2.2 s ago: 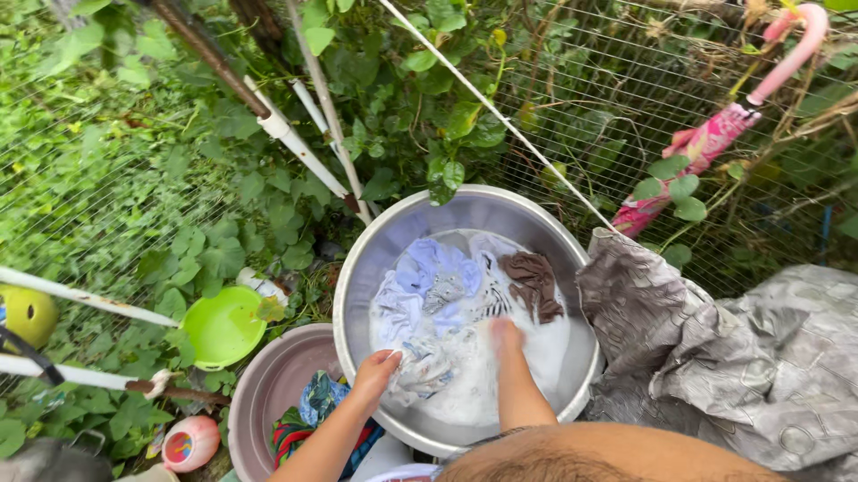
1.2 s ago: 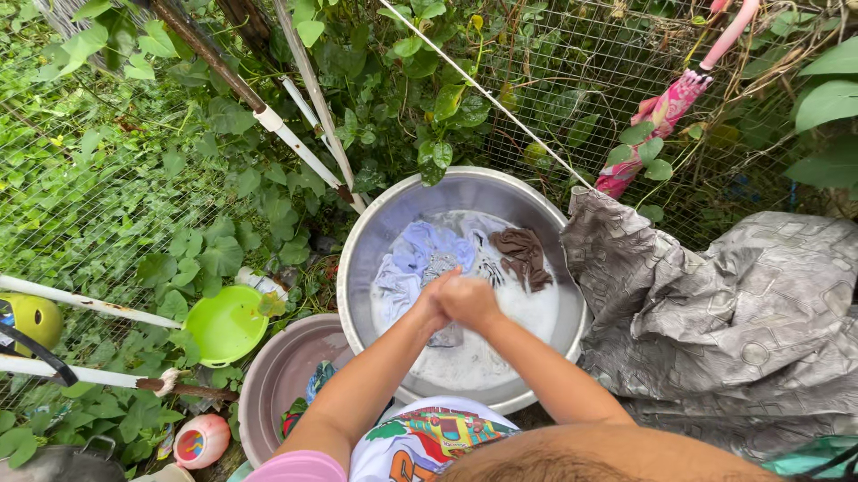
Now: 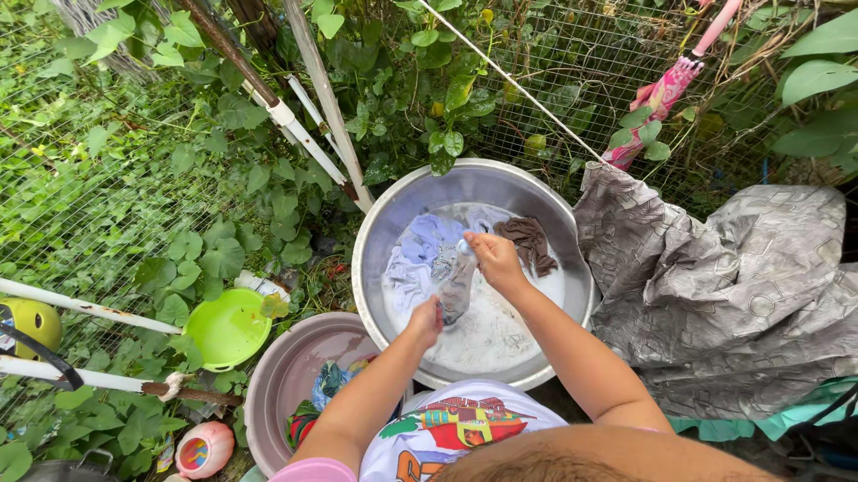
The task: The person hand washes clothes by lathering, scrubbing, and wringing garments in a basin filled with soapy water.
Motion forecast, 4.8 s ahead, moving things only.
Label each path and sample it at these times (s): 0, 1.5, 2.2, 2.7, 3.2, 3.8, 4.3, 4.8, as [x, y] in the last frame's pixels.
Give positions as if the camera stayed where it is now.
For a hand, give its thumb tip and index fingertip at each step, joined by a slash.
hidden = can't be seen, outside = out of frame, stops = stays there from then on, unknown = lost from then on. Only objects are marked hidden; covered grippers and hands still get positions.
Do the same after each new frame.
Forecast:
small white garment with blue print: [454, 287] [459, 333] [454, 294] [467, 276] [468, 282] [468, 282] [452, 281] [454, 283]
left hand: [439, 284]/[443, 292] [456, 343]/[450, 342] [446, 270]/[458, 281] [456, 264]/[473, 268] [467, 252]/[477, 259] [476, 256]/[466, 257] [440, 253]/[449, 254] [463, 258]/[465, 261]
right hand: [470, 237]/[468, 256] [486, 351]/[478, 336] [482, 304]/[476, 305] [461, 262]/[463, 252] [476, 243]/[473, 261] [470, 246]/[469, 255] [448, 247]/[453, 252] [448, 256]/[457, 276]

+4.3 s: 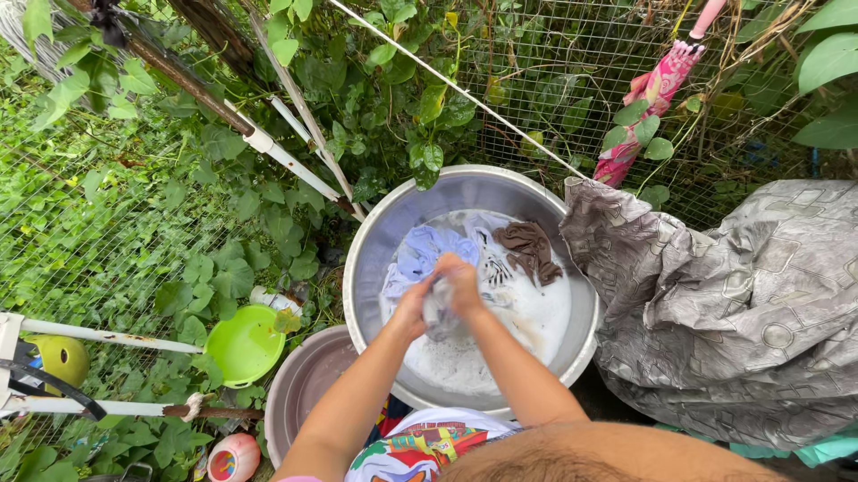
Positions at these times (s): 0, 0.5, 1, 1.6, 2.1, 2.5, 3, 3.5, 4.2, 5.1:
small white garment with blue print: [440, 309] [443, 309] [447, 304] [439, 320] [463, 328] [463, 306] [467, 292] [465, 287] [472, 325] [457, 308]
left hand: [427, 279]/[439, 277] [454, 281]/[458, 283] [438, 284]/[447, 287] [448, 286]/[463, 289] [470, 321]/[476, 329] [465, 289]/[468, 305] [455, 272]/[473, 275] [458, 272]/[468, 283] [447, 310]/[455, 319] [441, 284]/[458, 287]
right hand: [431, 275]/[438, 279] [433, 284]/[444, 304] [446, 302]/[448, 293] [433, 274]/[437, 284] [453, 274]/[464, 283] [472, 295]/[470, 284] [431, 302]/[435, 288] [450, 292]/[445, 289] [492, 296]/[509, 275] [450, 264]/[448, 269]

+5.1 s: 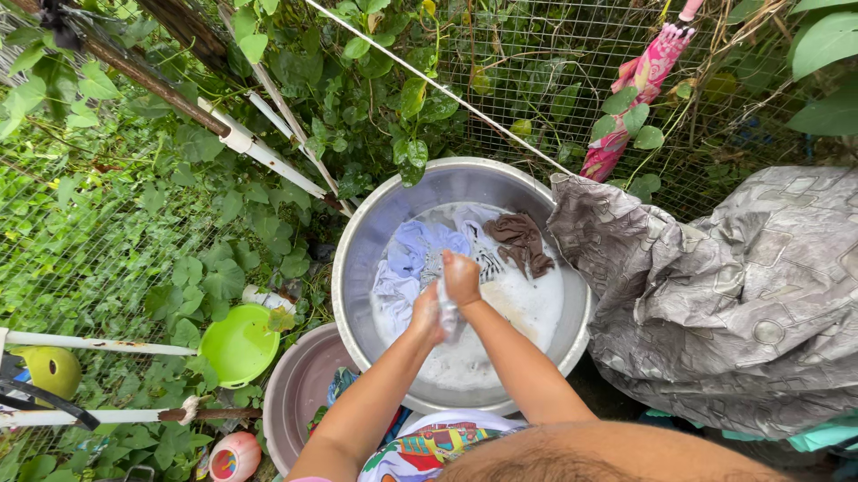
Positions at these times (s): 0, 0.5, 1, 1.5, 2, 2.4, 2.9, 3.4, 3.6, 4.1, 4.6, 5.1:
small white garment with blue print: [448, 304] [451, 301] [437, 277] [457, 280] [447, 294] [433, 297] [424, 312] [440, 288] [440, 285] [445, 301] [453, 309] [455, 292]
left hand: [431, 279]/[448, 283] [422, 277]/[448, 273] [384, 263]/[412, 252] [444, 258]/[455, 264] [427, 270]/[446, 278] [417, 271]/[437, 281] [418, 286]/[416, 266] [402, 255]/[398, 262] [365, 250]/[375, 251] [447, 254]/[462, 253] [450, 265]/[461, 273] [401, 248]/[415, 259]
right hand: [438, 261]/[437, 266] [476, 322]/[472, 299] [453, 283]/[451, 260] [460, 243]/[463, 258] [488, 289]/[483, 292] [460, 280]/[448, 282] [409, 275]/[422, 278] [460, 248]/[476, 246] [487, 252]/[513, 245] [390, 310]/[411, 297] [441, 236]/[449, 249] [483, 238]/[485, 254]

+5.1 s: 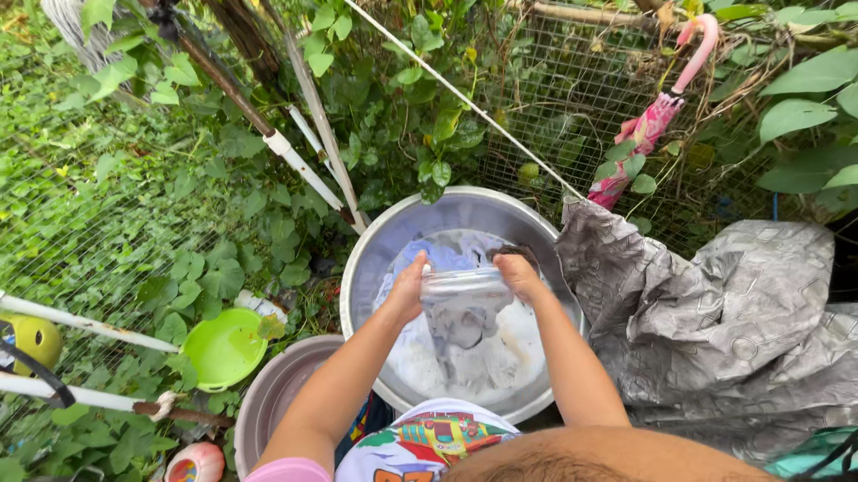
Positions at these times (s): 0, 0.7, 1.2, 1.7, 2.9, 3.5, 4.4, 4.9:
small white garment with blue print: [464, 301] [459, 306] [465, 298] [464, 337] [459, 298] [472, 319] [436, 308] [445, 303]
left hand: [421, 253]/[432, 266] [436, 259]/[445, 265] [449, 281]/[459, 281] [465, 287]/[472, 292] [453, 285]/[466, 289] [452, 296]/[467, 305] [401, 290]/[426, 292] [438, 290]/[446, 292]
right hand: [494, 256]/[494, 272] [478, 306]/[476, 302] [515, 251]/[481, 270] [466, 257]/[468, 275] [432, 302]/[433, 298] [515, 293]/[507, 317] [467, 320]/[468, 301] [437, 292]/[442, 295]

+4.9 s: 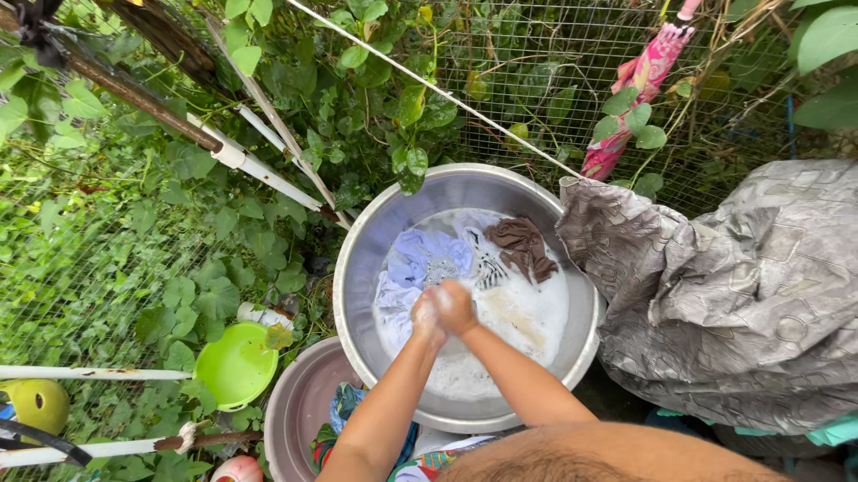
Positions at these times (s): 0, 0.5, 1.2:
small white garment with blue print: [440, 301] [459, 303] [450, 310]
left hand: [431, 286]/[440, 287] [403, 280]/[414, 289] [398, 288]/[401, 278]
right hand: [428, 294]/[434, 295] [506, 281]/[510, 288] [505, 273]/[504, 266]

